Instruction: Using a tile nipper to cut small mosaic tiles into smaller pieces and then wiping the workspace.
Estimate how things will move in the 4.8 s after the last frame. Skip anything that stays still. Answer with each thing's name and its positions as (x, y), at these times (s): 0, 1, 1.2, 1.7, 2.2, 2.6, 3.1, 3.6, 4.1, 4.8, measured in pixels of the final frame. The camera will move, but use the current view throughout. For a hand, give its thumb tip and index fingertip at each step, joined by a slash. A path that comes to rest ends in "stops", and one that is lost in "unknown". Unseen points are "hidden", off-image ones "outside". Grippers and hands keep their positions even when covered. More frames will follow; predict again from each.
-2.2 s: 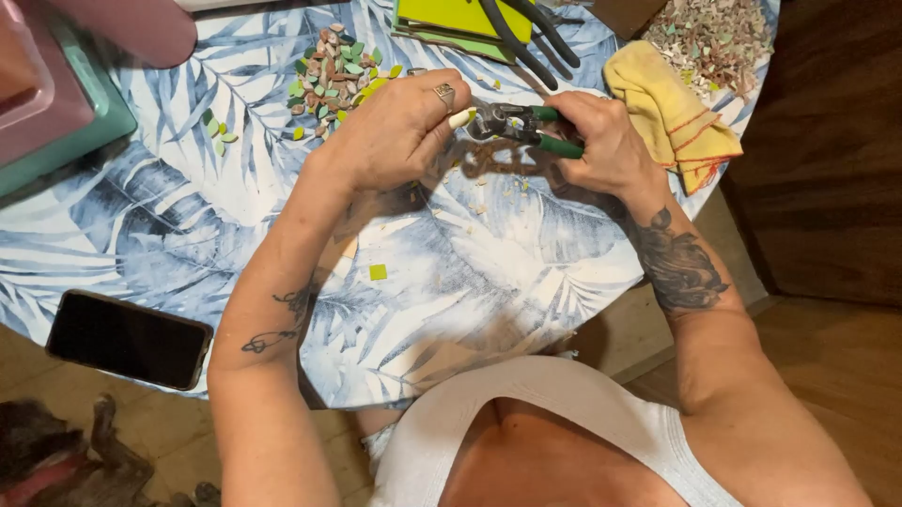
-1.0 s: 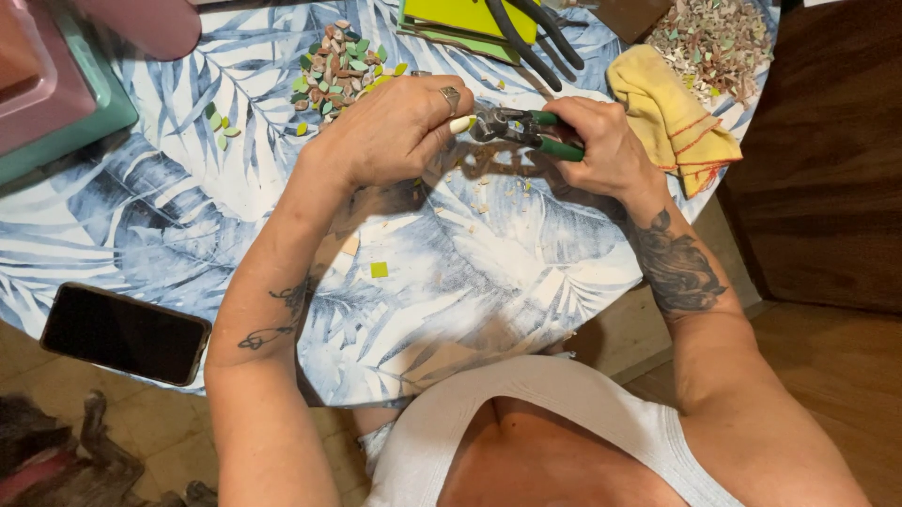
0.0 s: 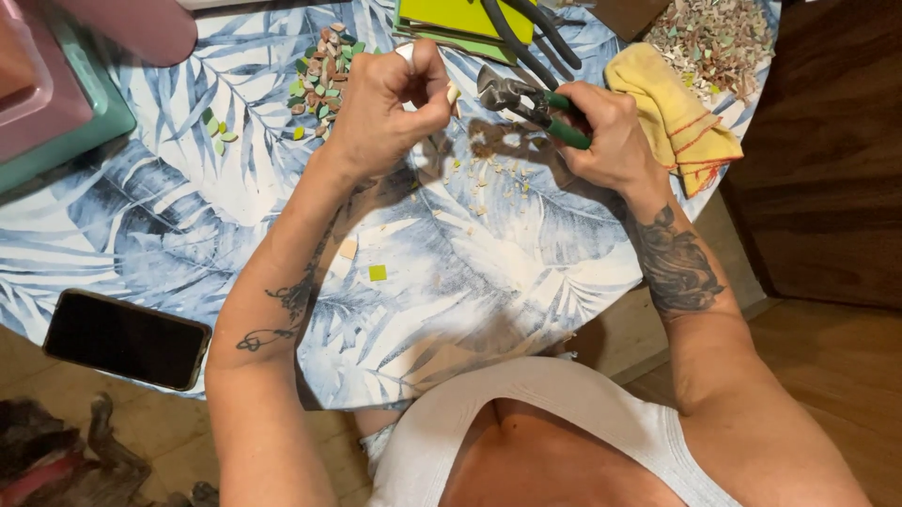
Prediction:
lime green tile piece: (455, 92) (466, 98) (467, 104) (467, 107) (470, 102) (477, 100) (476, 100) (470, 102) (475, 98) (476, 95)
left hand: (437, 98)/(435, 112) (452, 83)/(467, 86) (453, 87)/(471, 87) (453, 91)/(470, 91) (457, 92)/(450, 102) (468, 96)/(452, 112) (467, 96)/(456, 111) (461, 95)/(451, 109) (455, 105)/(451, 108) (466, 97)/(458, 109)
right hand: (561, 125)/(552, 110) (554, 139)/(542, 110) (554, 144)/(541, 103) (555, 141)/(541, 103) (556, 136)/(544, 122) (559, 139)/(545, 124) (556, 129)/(556, 132) (552, 139)/(541, 108) (553, 135)/(542, 114) (558, 137)/(545, 114)

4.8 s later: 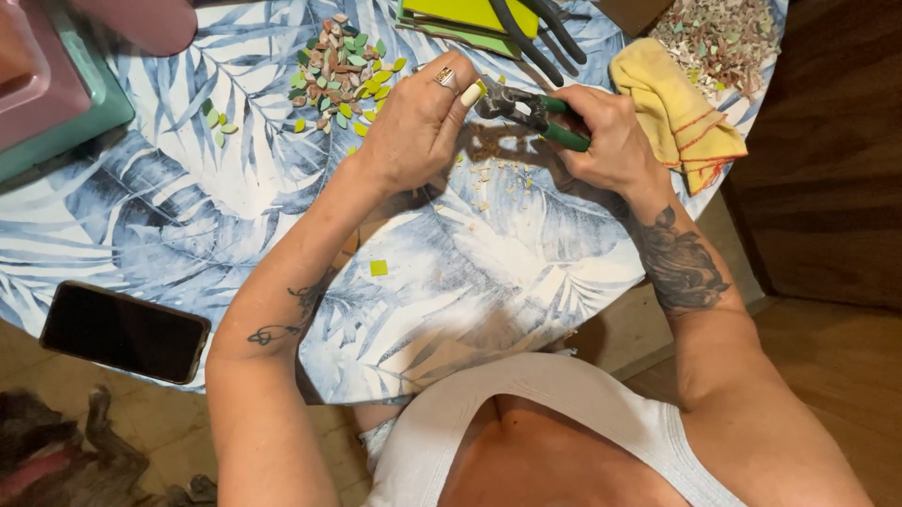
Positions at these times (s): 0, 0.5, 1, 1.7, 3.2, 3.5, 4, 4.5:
left hand: (471, 90)/(463, 103) (471, 89)/(459, 107) (456, 102)/(454, 102) (465, 93)/(457, 104) (471, 88)/(464, 102) (465, 90)/(458, 103) (467, 91)/(461, 98) (472, 91)/(462, 98)
right hand: (562, 132)/(549, 109) (558, 123)/(557, 124) (555, 133)/(545, 101) (561, 128)/(556, 125) (563, 126)/(555, 112) (561, 119)/(562, 123) (559, 131)/(550, 102) (562, 130)/(549, 103)

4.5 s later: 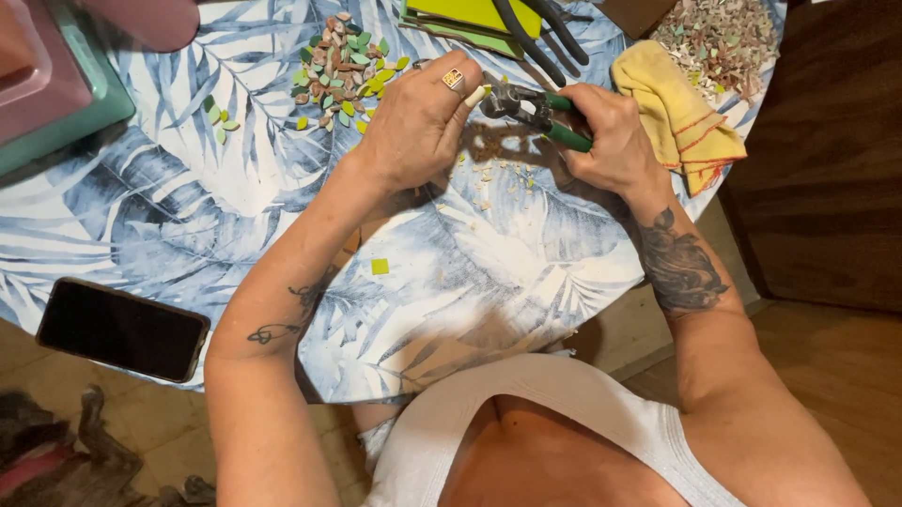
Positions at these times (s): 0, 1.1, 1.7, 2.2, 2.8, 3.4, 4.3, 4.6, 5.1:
left hand: (478, 90)/(467, 97) (462, 107)/(461, 99) (462, 111)/(460, 105) (463, 109)/(458, 104) (458, 108)/(457, 105) (456, 111)/(457, 105) (476, 84)/(465, 103) stops

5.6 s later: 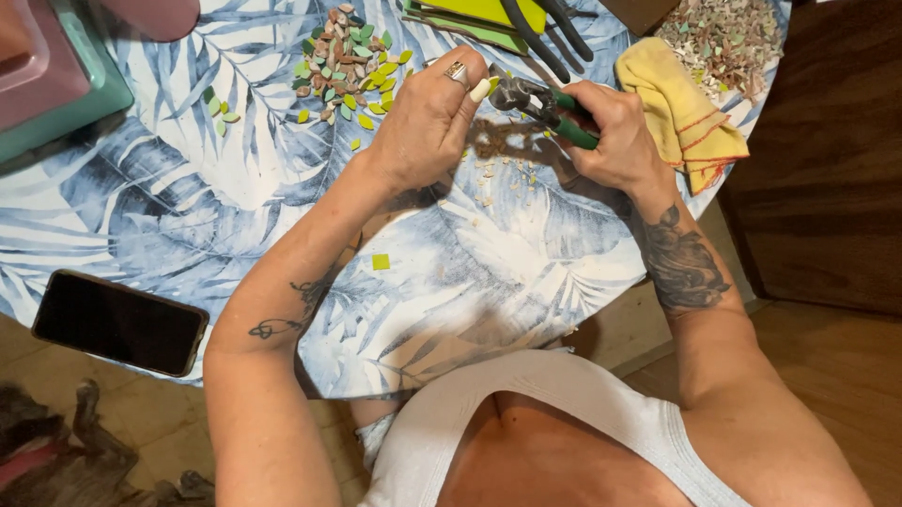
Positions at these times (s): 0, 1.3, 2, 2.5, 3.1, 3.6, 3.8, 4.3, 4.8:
left hand: (483, 82)/(470, 102) (480, 78)/(472, 98) (476, 80)/(465, 105) (477, 80)/(466, 104) (477, 81)/(465, 102) (478, 79)/(456, 114) (479, 81)/(459, 115) (479, 80)/(466, 106) (479, 82)/(464, 109)

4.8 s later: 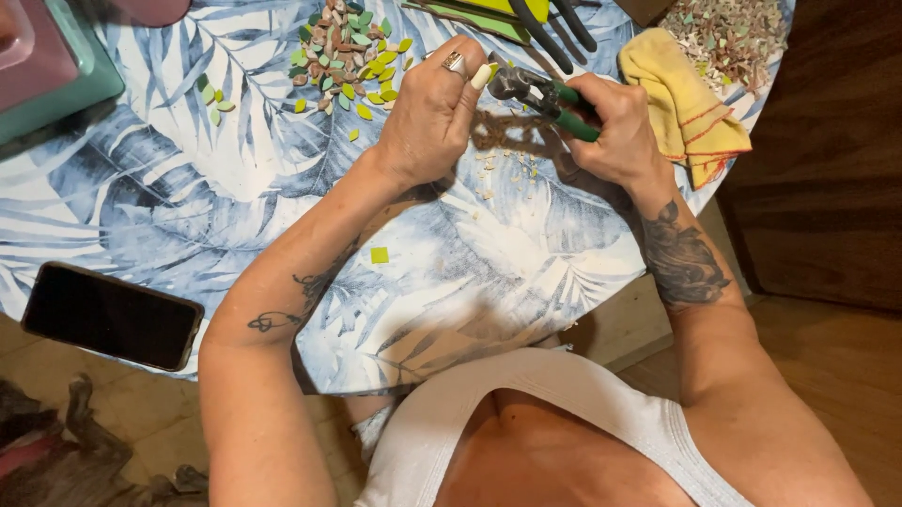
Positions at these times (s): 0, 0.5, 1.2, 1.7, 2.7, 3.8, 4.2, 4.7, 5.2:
green-handled tile nipper: (543, 96) (541, 96) (545, 96) (554, 74) (560, 60) (589, 54) (585, 53) stops
lime green tile piece: (492, 69) (493, 71) (491, 70) (502, 75) hidden (510, 101) (511, 98) hidden hidden
left hand: (482, 70)/(466, 98) (483, 72)/(474, 93) (478, 70)/(472, 93) (486, 71)/(492, 94) (511, 183)/(504, 186) (495, 86)/(517, 87) (516, 108)/(517, 95) (385, 84)/(391, 63) (380, 269)/(397, 240)
right hand: (565, 117)/(563, 109) (567, 122)/(557, 90) (569, 118)/(565, 110) (568, 116)/(564, 88) (565, 106)/(565, 87) (563, 91)/(566, 84) (563, 93)/(566, 83) stops

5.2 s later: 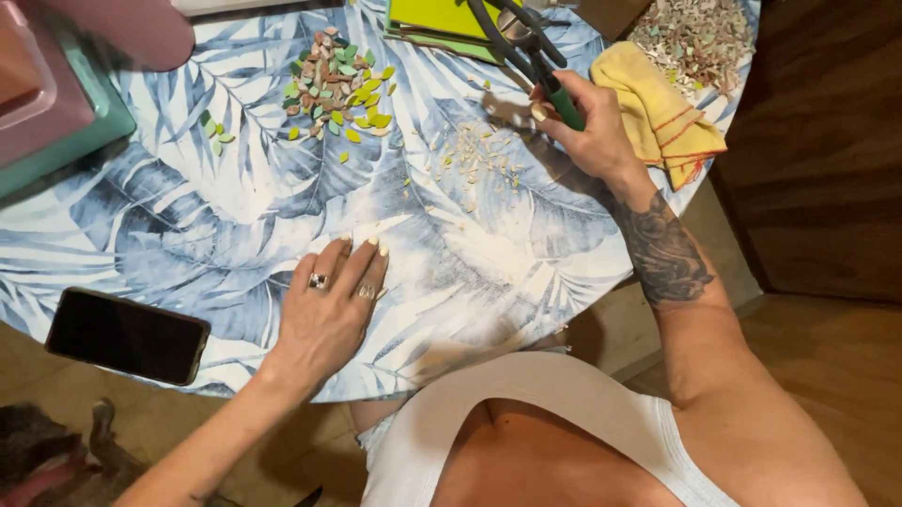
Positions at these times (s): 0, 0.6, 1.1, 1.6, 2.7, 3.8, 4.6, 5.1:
green-handled tile nipper: (543, 72) (526, 75) (539, 71) (543, 71) (515, 104) (517, 109) stops
lime green square tile: hidden hidden (480, 97) (479, 93) (463, 75) (464, 84) (467, 84) (462, 91)
left hand: (366, 280)/(381, 252) (408, 263)/(403, 254) (471, 106)/(485, 81) (473, 90)/(478, 86) (454, 67)/(455, 65) (454, 76)/(455, 75) (453, 76)/(452, 75) (449, 89)/(441, 114)
right hand: (530, 114)/(531, 99) (525, 122)/(529, 96) (540, 119)/(541, 86) (536, 113)/(541, 88) (545, 129)/(533, 92) (548, 130)/(541, 116) (546, 133)/(538, 120) (546, 140)/(530, 118)

